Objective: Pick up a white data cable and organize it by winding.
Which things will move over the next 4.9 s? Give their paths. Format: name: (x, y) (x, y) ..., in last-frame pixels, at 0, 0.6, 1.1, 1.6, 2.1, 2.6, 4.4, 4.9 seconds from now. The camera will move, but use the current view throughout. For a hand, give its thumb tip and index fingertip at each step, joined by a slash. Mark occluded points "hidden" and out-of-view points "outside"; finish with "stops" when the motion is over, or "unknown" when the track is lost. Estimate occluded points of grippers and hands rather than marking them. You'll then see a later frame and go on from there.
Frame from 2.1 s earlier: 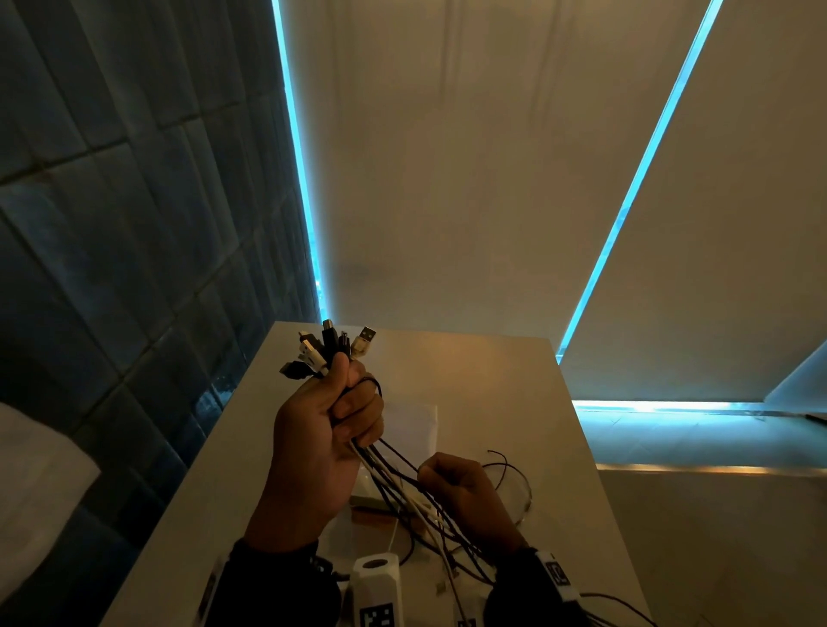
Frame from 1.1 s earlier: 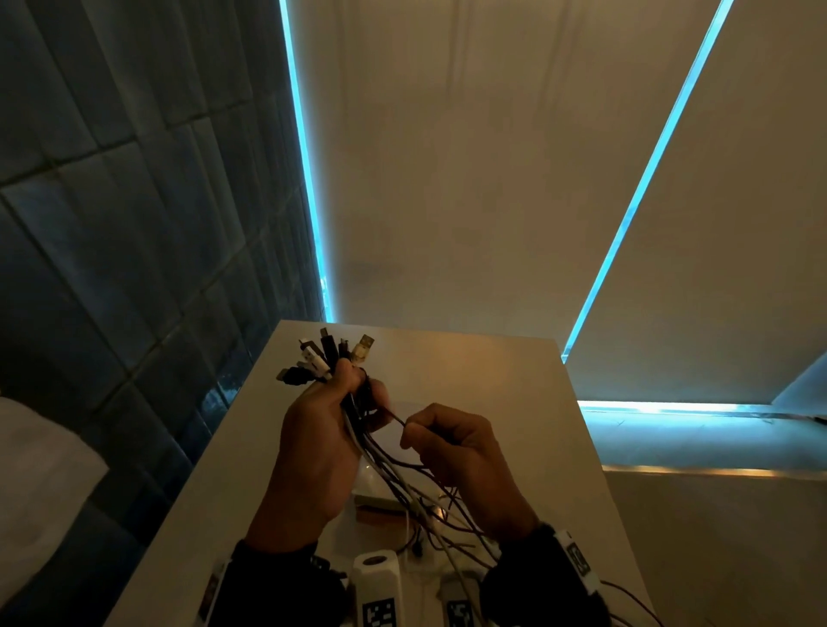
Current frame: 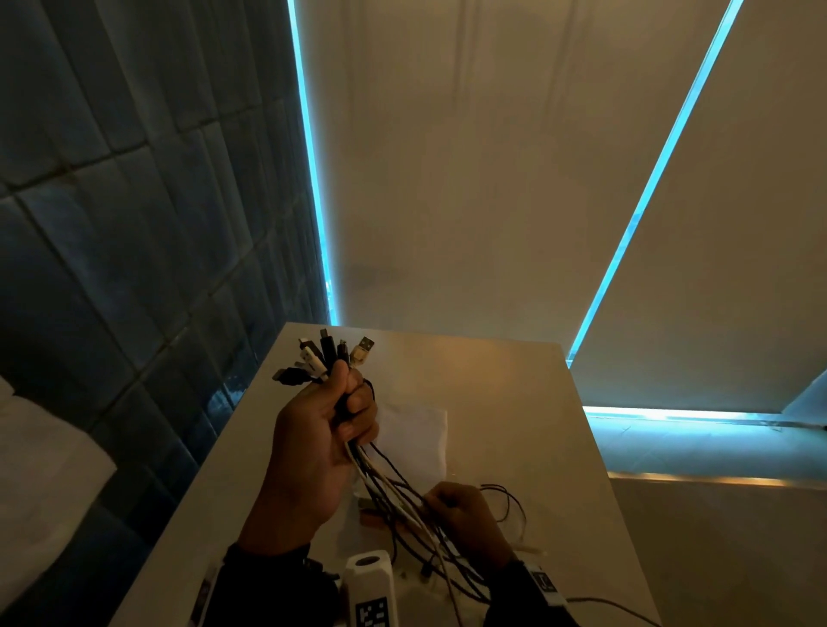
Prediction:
bundle of black and white cables: (349, 427) (371, 426) (358, 427) (353, 427) (362, 428) (365, 421) hidden (379, 393)
left hand: (340, 362)/(349, 390) (356, 366)/(383, 384) (347, 363)/(357, 390) (347, 364)/(358, 392) (355, 370)/(370, 396) (350, 357)/(364, 384) unknown
right hand: (419, 499)/(423, 518) (402, 430)/(405, 448) (415, 452)/(414, 470) (420, 484)/(421, 502) (428, 402)/(427, 415) (406, 438)/(409, 456) unknown

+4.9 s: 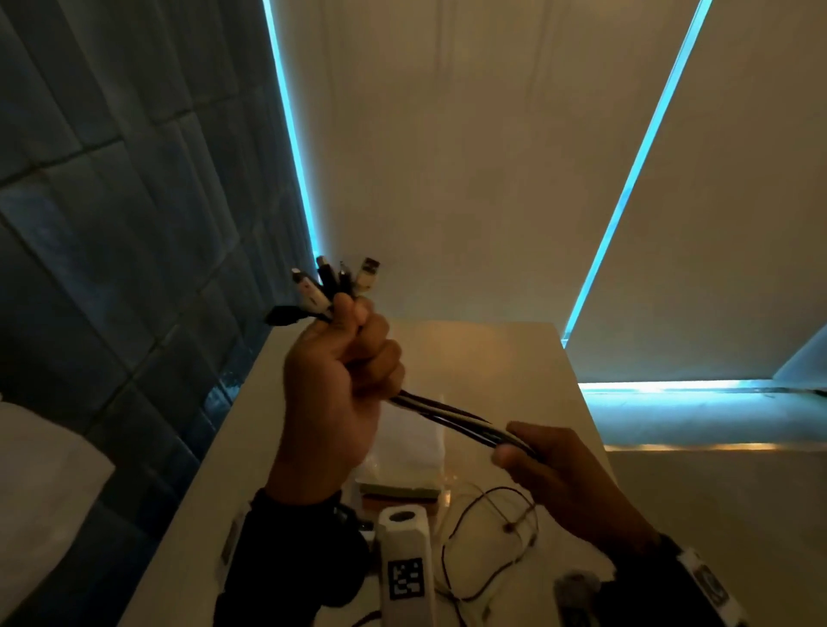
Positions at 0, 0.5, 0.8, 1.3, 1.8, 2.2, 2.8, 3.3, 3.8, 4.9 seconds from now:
bundle of black and white cables: (368, 378) (353, 398) (347, 397) (343, 404) (364, 405) (369, 402) (384, 403) (353, 398) (361, 412) (346, 400)
white data cable: (498, 517) (498, 517) (498, 517) (501, 512) (442, 391) (405, 377) (398, 405) (402, 432) (425, 392) (389, 408)
left hand: (350, 292)/(363, 322) (324, 321)/(331, 356) (324, 316)/(337, 353) (327, 326)/(341, 361) (387, 348)/(370, 380) (388, 346)/(397, 365) (381, 330)/(408, 382) (336, 326)/(351, 367) (364, 345)/(372, 384) (322, 330)/(340, 363)
right hand: (495, 450)/(513, 478) (595, 623)/outside outside (488, 536)/(490, 574) (456, 391)/(441, 400) (421, 386)/(415, 412) (416, 391)/(416, 424) (430, 446)/(443, 475) (469, 406)/(460, 422) (441, 431)/(446, 460)

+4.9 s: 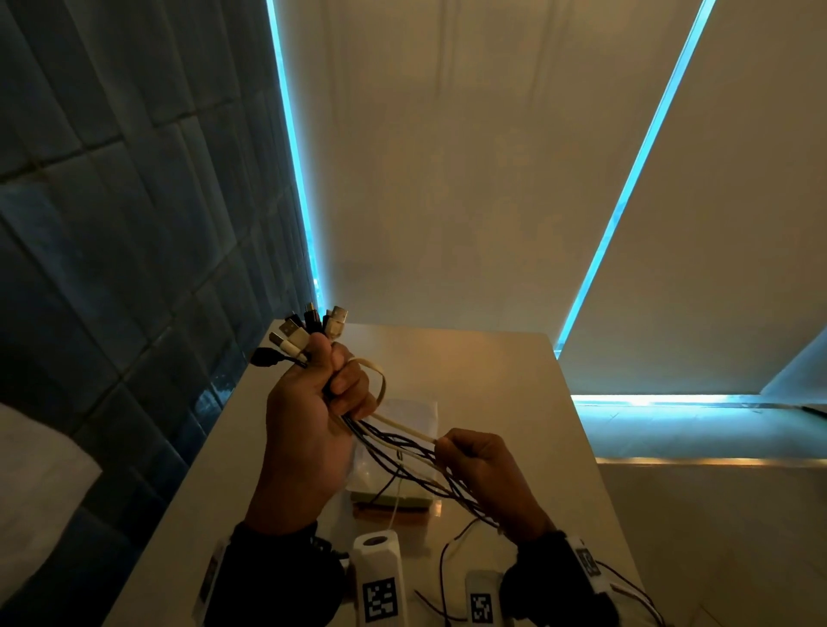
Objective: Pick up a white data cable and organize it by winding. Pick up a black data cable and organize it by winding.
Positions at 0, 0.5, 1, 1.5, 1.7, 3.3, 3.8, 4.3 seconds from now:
bundle of black and white cables: (341, 407) (335, 409) (371, 420) (341, 401) (388, 400) hidden hidden hidden
white data cable: (388, 416) (381, 421) (408, 371) (492, 445) hidden hidden hidden hidden
left hand: (319, 336)/(336, 369) (319, 333)/(337, 371) (370, 353)/(383, 386) (332, 331)/(348, 366) (375, 322)/(386, 362) unknown
right hand: (435, 439)/(439, 469) (446, 456)/(453, 487) (439, 394)/(433, 412) (644, 484)/(638, 497) (647, 531)/(646, 562) unknown

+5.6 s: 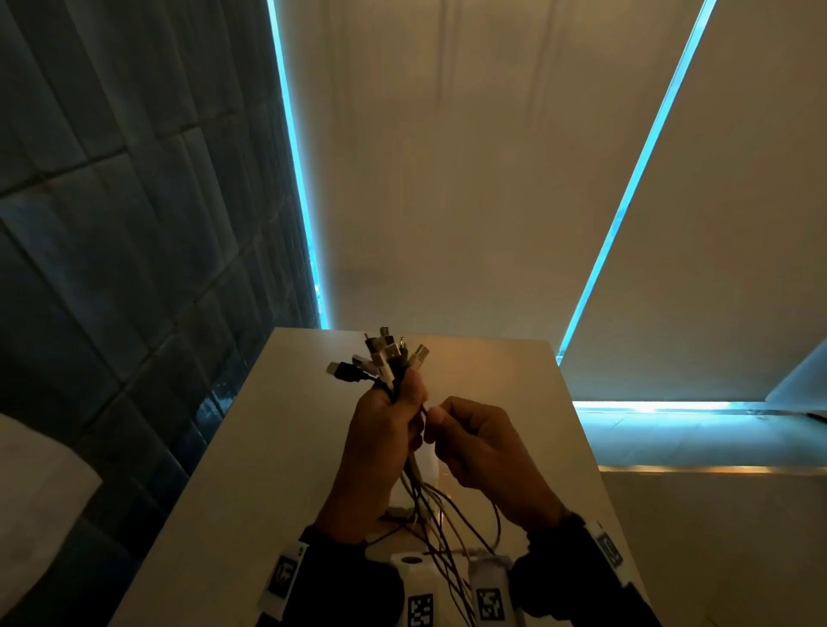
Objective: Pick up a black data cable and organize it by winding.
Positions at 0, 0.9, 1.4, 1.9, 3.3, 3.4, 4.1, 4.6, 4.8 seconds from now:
bundle of black and white cables: (406, 433) (354, 413) (323, 399) (441, 383) (454, 377) (468, 382) (421, 380) (433, 376) (418, 386)
black data cable: (433, 433) (471, 472) (488, 492) hidden hidden hidden hidden hidden hidden
left hand: (414, 372)/(424, 408) (336, 334)/(351, 377) (294, 322)/(314, 363) (438, 308)/(451, 354) (448, 291)/(458, 311) (459, 298)/(473, 322) (400, 296)/(417, 324) (414, 298)/(428, 325) (396, 298)/(406, 322)
right hand: (433, 410)/(428, 441) (526, 496)/(539, 534) (607, 545)/(631, 599) (408, 469)/(414, 393) (603, 552)/(580, 444) (517, 451)/(510, 385) (534, 486)/(512, 529) (443, 390)/(445, 438) (449, 415)/(457, 473)

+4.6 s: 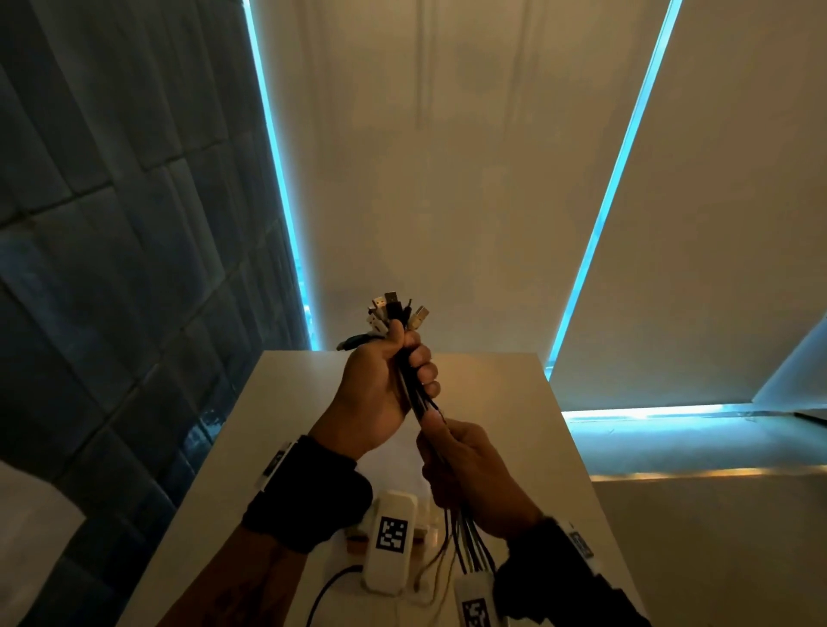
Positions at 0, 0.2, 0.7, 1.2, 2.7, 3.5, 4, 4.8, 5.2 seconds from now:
bundle of black and white cables: (416, 394) (402, 405) (376, 440) (447, 437) (421, 421) (413, 414) (383, 391) (378, 407) (383, 426)
left hand: (396, 319)/(409, 345) (379, 320)/(388, 343) (370, 350)/(370, 383) (450, 406)/(475, 446) (421, 401)/(393, 448) (422, 367)/(445, 411) (388, 318)/(383, 374) (382, 335)/(373, 373) (415, 374)/(392, 404)
right hand: (426, 409)/(430, 456) (433, 432)/(443, 490) (474, 513)/(507, 541) (488, 393)/(494, 403) (541, 425)/(514, 452) (435, 471)/(418, 419) (536, 458)/(499, 458) (438, 468)/(436, 528) (469, 493)/(485, 511)

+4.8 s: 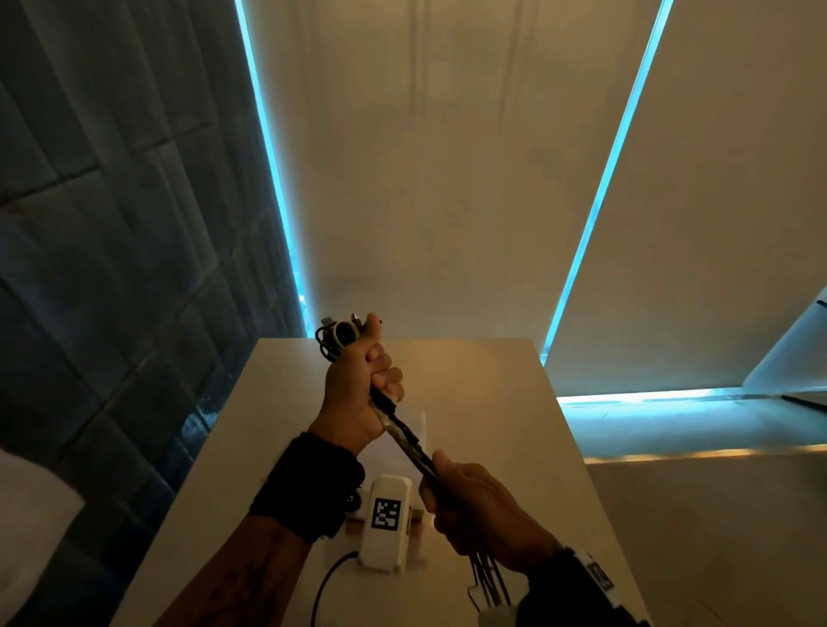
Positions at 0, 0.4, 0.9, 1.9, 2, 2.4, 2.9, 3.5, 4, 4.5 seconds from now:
bundle of black and white cables: (375, 388) (380, 407) (430, 407) (418, 394) (406, 395) (405, 395) (398, 394) (352, 386) (400, 390) (407, 370)
left hand: (378, 317)/(370, 355) (412, 356)/(389, 385) (477, 411)/(477, 392) (459, 384)/(447, 402) (447, 378)/(432, 397) (441, 374)/(421, 407) (391, 332)/(438, 377) (376, 351)/(357, 375) (426, 372)/(428, 395) (444, 365)/(435, 365)
right hand: (434, 446)/(433, 505) (465, 470)/(481, 488) (458, 396)/(452, 392) (470, 363)/(486, 373) (482, 356)/(492, 382) (514, 333)/(517, 363) (404, 390)/(398, 385) (424, 481)/(421, 503) (391, 426)/(388, 407) (411, 421)/(410, 397)

